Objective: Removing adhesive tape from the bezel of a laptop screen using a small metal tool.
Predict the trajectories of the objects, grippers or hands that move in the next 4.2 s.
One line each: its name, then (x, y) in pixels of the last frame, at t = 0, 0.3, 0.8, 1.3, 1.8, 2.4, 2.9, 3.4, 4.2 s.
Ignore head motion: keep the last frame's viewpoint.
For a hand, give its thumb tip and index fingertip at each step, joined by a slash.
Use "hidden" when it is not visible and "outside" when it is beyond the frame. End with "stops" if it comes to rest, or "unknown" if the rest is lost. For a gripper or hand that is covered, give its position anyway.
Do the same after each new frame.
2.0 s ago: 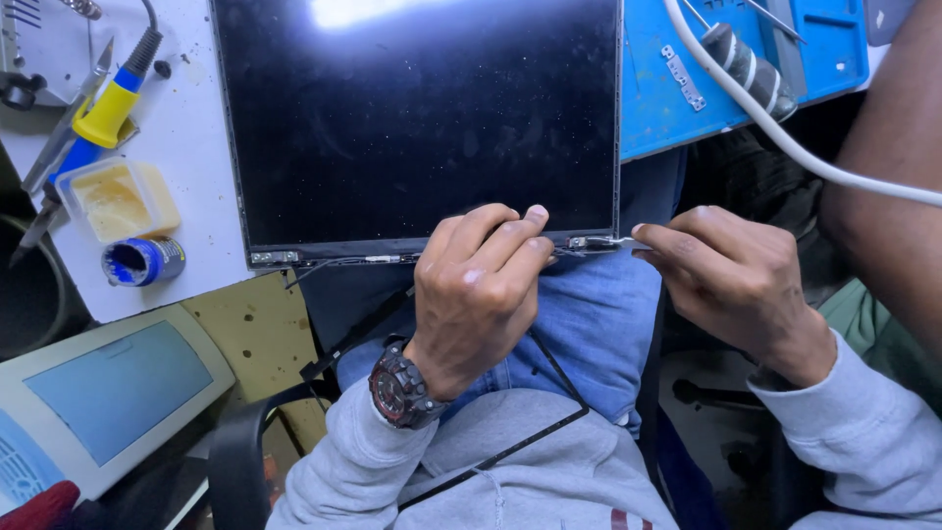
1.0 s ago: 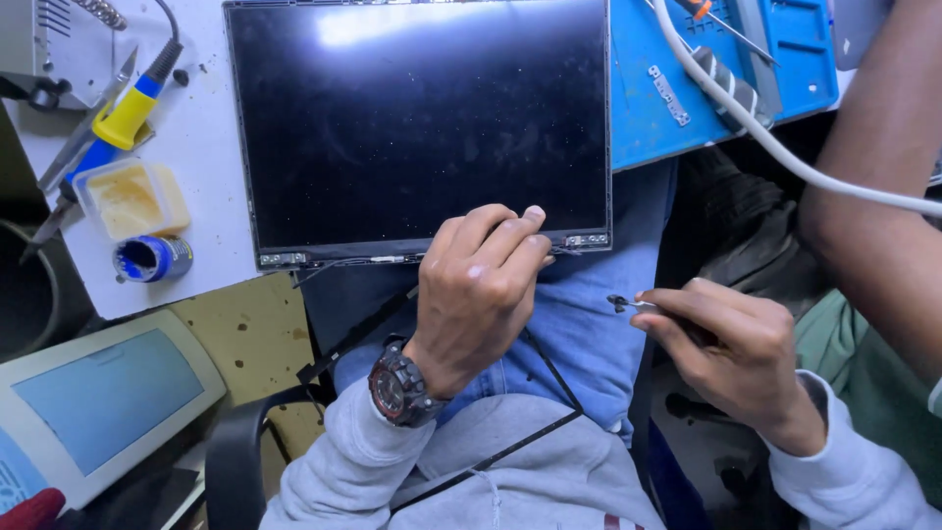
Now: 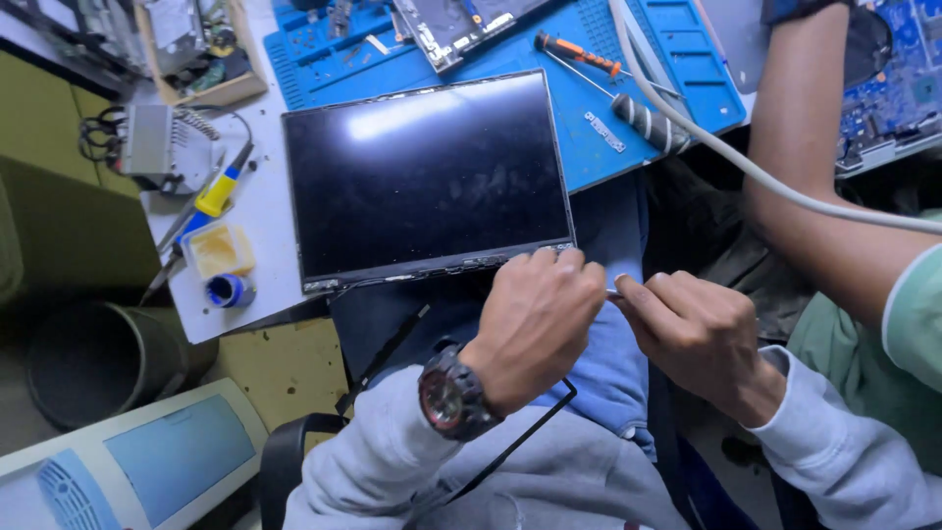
small metal tool: (612, 293) (584, 297) (535, 303) (520, 296) (533, 299) (533, 313) (531, 327) (531, 329) hidden
strip of black adhesive tape: hidden hidden (507, 323) (490, 307) (503, 311) (508, 307) (510, 320) (494, 322) hidden
left hand: (578, 304)/(582, 293) (584, 302)/(592, 333) (499, 356)/(498, 347) (486, 336)/(483, 347) (496, 340)/(494, 345) (479, 321)/(478, 322) (477, 324)/(478, 320) (483, 339)/(479, 327) (484, 361)/(498, 334)
right hand: (627, 292)/(621, 288) (635, 314)/(646, 324) (546, 319)/(554, 300) (529, 307)/(532, 290) (547, 308)/(541, 292) (540, 322)/(547, 326) (542, 328)/(538, 345) (538, 330)/(529, 346) (538, 338)/(517, 353)

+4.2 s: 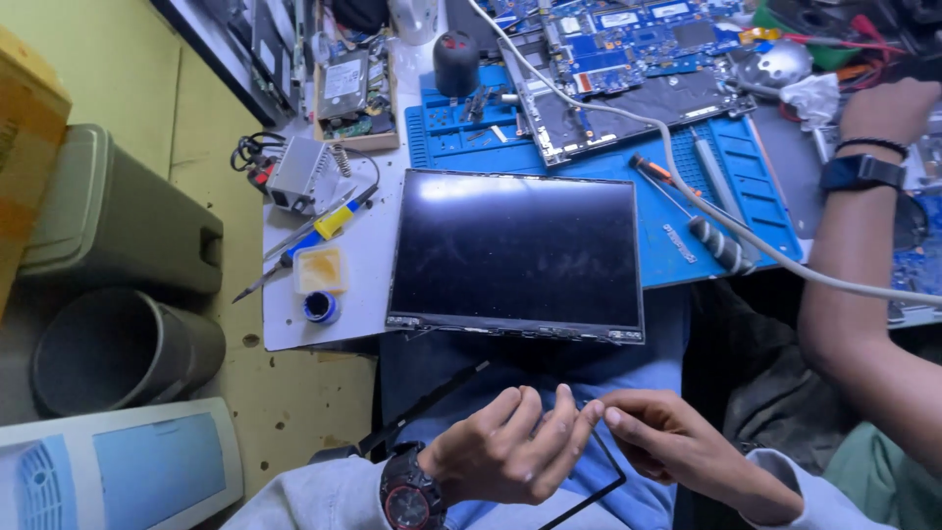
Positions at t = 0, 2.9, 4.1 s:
left hand: (585, 420)/(599, 398) outside (550, 381)/(569, 365)
right hand: (607, 414)/(579, 425) (679, 331)/(689, 355) (862, 94)/(834, 115)

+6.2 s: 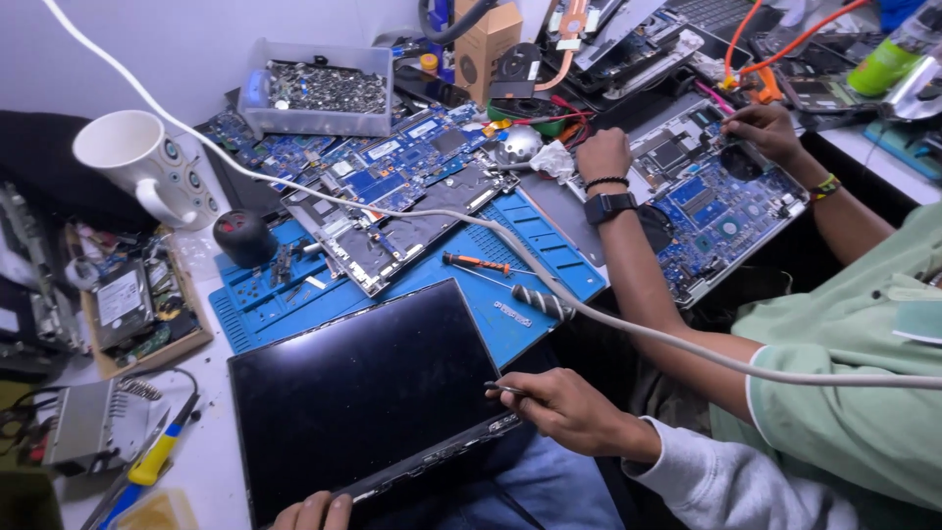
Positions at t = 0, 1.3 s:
small metal tool: (505, 389) (526, 335)
left hand: (345, 505)/(344, 493) (373, 491)/(385, 478)
right hand: (502, 396)/(487, 403) (523, 349)/(498, 350)

